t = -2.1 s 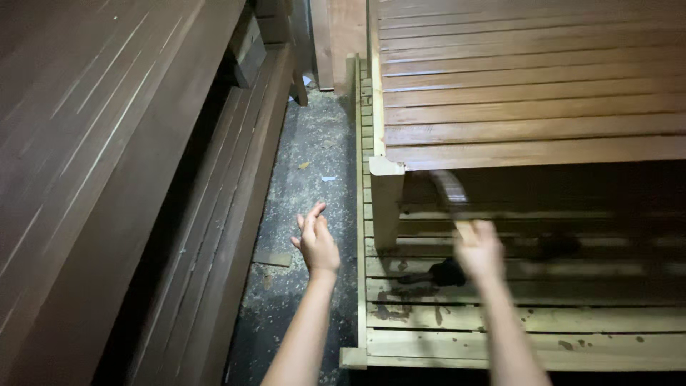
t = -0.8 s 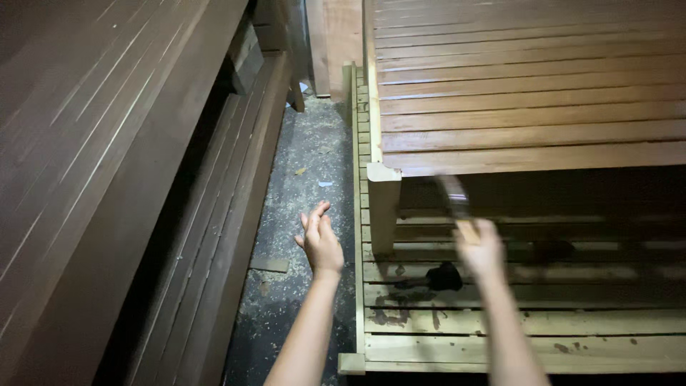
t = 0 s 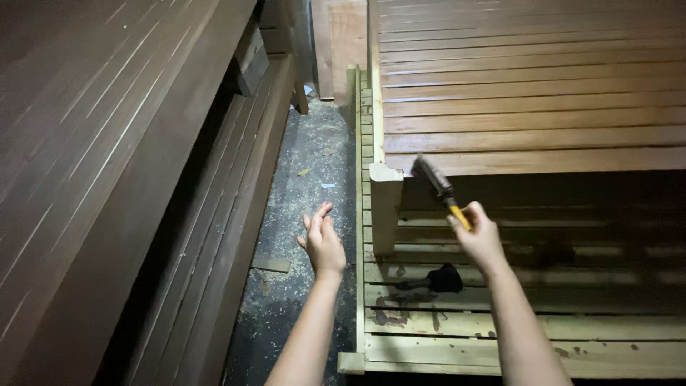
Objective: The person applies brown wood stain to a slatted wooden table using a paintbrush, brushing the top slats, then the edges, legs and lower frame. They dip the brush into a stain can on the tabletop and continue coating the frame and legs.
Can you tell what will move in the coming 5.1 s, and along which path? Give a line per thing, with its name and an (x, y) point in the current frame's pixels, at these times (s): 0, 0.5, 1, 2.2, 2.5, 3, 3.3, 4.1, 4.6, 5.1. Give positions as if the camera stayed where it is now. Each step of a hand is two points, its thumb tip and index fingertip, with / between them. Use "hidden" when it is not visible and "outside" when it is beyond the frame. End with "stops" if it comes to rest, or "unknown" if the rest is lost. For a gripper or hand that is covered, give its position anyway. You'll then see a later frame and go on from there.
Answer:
paintbrush with yellow handle: (445, 192) (444, 232) (439, 237) (434, 218) (452, 215) (555, 202) (426, 202) (573, 183) (534, 193) (443, 192)
left hand: (327, 218)/(332, 206) (308, 215)/(313, 204) (317, 222)/(322, 211) (333, 228)/(339, 216) (350, 225)/(355, 213) (343, 215)/(347, 203) (327, 215)/(332, 202) (326, 199)/(331, 185) (330, 194)/(336, 181) (326, 195)/(336, 182)
right hand: (448, 219)/(460, 219) (444, 237)/(457, 232) (436, 242)/(452, 233) (423, 242)/(440, 231) (459, 239)/(467, 236) (539, 218)/(555, 216) (420, 226)/(433, 220) (547, 189)/(557, 190) (535, 194)/(543, 196) (447, 218)/(448, 206)

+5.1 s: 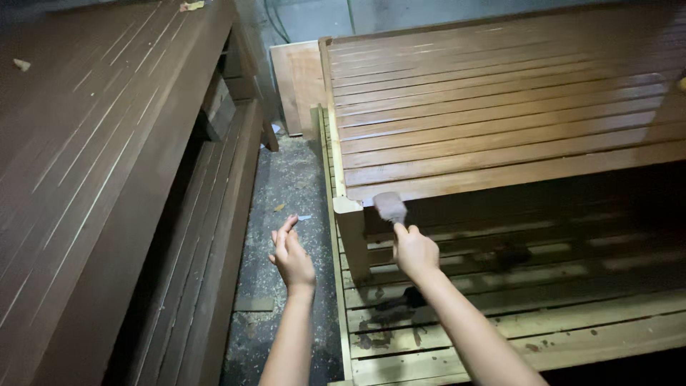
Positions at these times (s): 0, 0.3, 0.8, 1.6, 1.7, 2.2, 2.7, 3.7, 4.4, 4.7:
paintbrush with yellow handle: (396, 216) (507, 202) (385, 221) (440, 220) (393, 232) (512, 213) (441, 222) (432, 243) (613, 206) (475, 225)
left hand: (290, 232)/(299, 218) (300, 232)/(306, 219) (312, 233)/(318, 220) (307, 247)/(314, 234) (304, 249)/(311, 237) (321, 250)/(327, 238) (313, 254)/(319, 242) (351, 254)/(357, 243) (416, 235)/(419, 223) (420, 233)/(422, 222)
right hand: (402, 238)/(402, 227) (508, 221)/(512, 209) (394, 246)/(391, 230) (434, 224)/(441, 225) (389, 240)/(397, 242) (523, 225)/(525, 223) (431, 231)/(457, 232) (428, 248)/(428, 256) (607, 207)/(605, 218) (489, 240)/(480, 239)

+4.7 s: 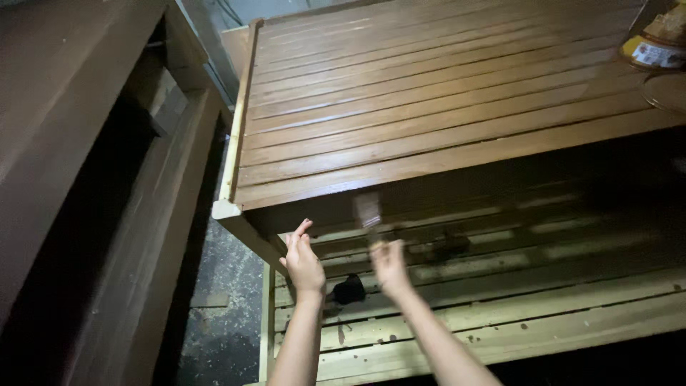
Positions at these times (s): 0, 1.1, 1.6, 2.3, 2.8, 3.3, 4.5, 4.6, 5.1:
paintbrush with yellow handle: (372, 223) (465, 186) (395, 195) (466, 179) (685, 166) (425, 216) (520, 196) (569, 190) (479, 208)
left hand: (303, 236)/(311, 223) (262, 217)/(272, 204) (303, 197)/(313, 185) (395, 184)/(401, 173) (410, 192)/(412, 180) (383, 211)/(386, 200) (389, 226)/(392, 215) (386, 229)/(390, 218) (349, 242)/(352, 230)
right hand: (385, 239)/(379, 238) (466, 203)/(472, 198) (401, 212)/(405, 206) (482, 194)/(486, 191) (678, 167)/outside (443, 227)/(445, 228) (541, 213)/(544, 210) (583, 208)/(589, 209) (478, 208)/(475, 217)

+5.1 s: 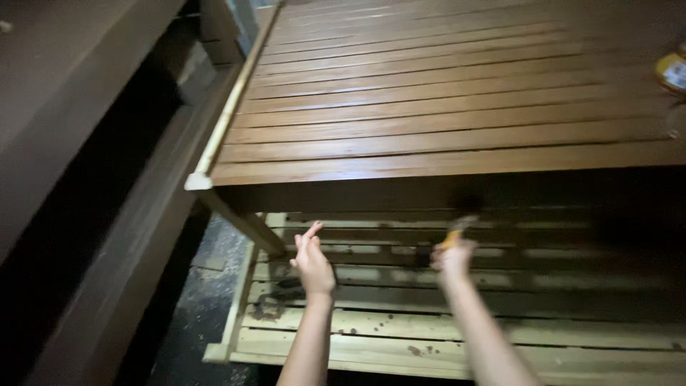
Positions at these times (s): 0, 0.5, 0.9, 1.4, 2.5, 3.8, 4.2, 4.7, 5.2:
paintbrush with yellow handle: (461, 225) (349, 217) (575, 163) outside outside outside outside outside (424, 3)
open Davies wood stain can: (674, 64) (674, 64) (674, 64) (674, 64) (674, 64) outside outside (448, 20) (368, 25)
left hand: (314, 238)/(322, 226) (254, 227)/(266, 215) (318, 194)/(328, 183) (458, 140)/(463, 128) (568, 103)/(564, 91) (672, 11)/(634, 6) outside (400, 20)/(387, 17) (331, 26)/(327, 23)
right hand: (458, 225)/(456, 234) (357, 244)/(361, 227) (589, 194)/(600, 179) outside outside outside outside (510, 20)/(495, 21) (424, 21)/(424, 20)

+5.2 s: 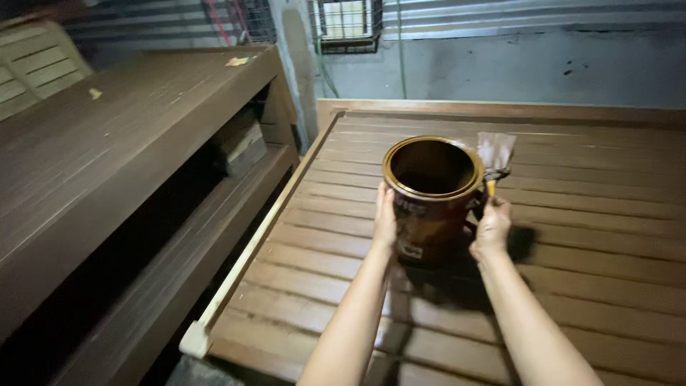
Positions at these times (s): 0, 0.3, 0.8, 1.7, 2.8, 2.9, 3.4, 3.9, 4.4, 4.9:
paintbrush with yellow handle: (493, 172) (480, 179) (634, 254) outside (569, 229) (558, 223) (533, 237) (433, 231) (373, 200) (376, 181)
open Davies wood stain can: (432, 202) (427, 204) (416, 202) stops
round metal can lid: outside outside outside outside (520, 253) (512, 248) (473, 264) (353, 260) (318, 227) (331, 207)
left hand: (390, 184)/(386, 170) (385, 189)/(382, 178) (447, 253)/(422, 236) outside (480, 234)/(457, 228) (475, 234)/(453, 228) (434, 246)/(416, 240) (325, 233)/(319, 227) (302, 208)/(303, 210) (337, 208)/(317, 191)
right hand: (492, 189)/(491, 187) (478, 189)/(479, 189) (635, 270)/(636, 271) outside (570, 236)/(573, 239) (559, 235)/(563, 236) (533, 258)/(536, 257) (429, 260)/(435, 254) (370, 217)/(378, 210) (380, 202)/(386, 194)

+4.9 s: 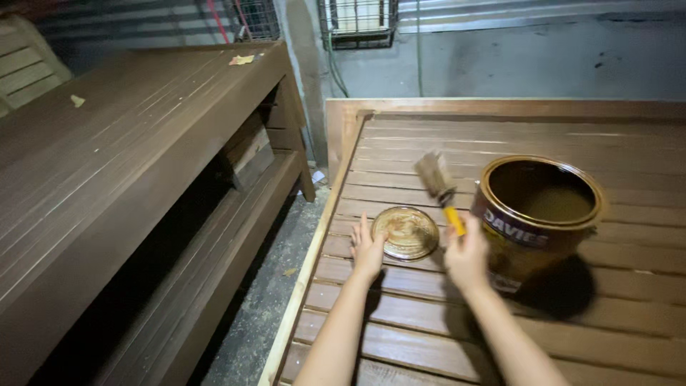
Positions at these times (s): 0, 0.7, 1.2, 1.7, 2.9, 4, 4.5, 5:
paintbrush with yellow handle: (445, 196) (529, 193) (538, 171) (566, 188) (583, 182) outside outside outside
left hand: (389, 227)/(361, 206) (402, 233)/(381, 208) (386, 231)/(376, 208) (410, 234)/(399, 210) (290, 293)/(274, 277) (219, 367)/(227, 349) outside/(212, 370) (194, 378)/(211, 358)
right hand: (453, 221)/(458, 211) (531, 188)/(531, 175) (584, 143)/(597, 140) (614, 154)/(631, 156) (661, 175)/(610, 186) outside outside outside

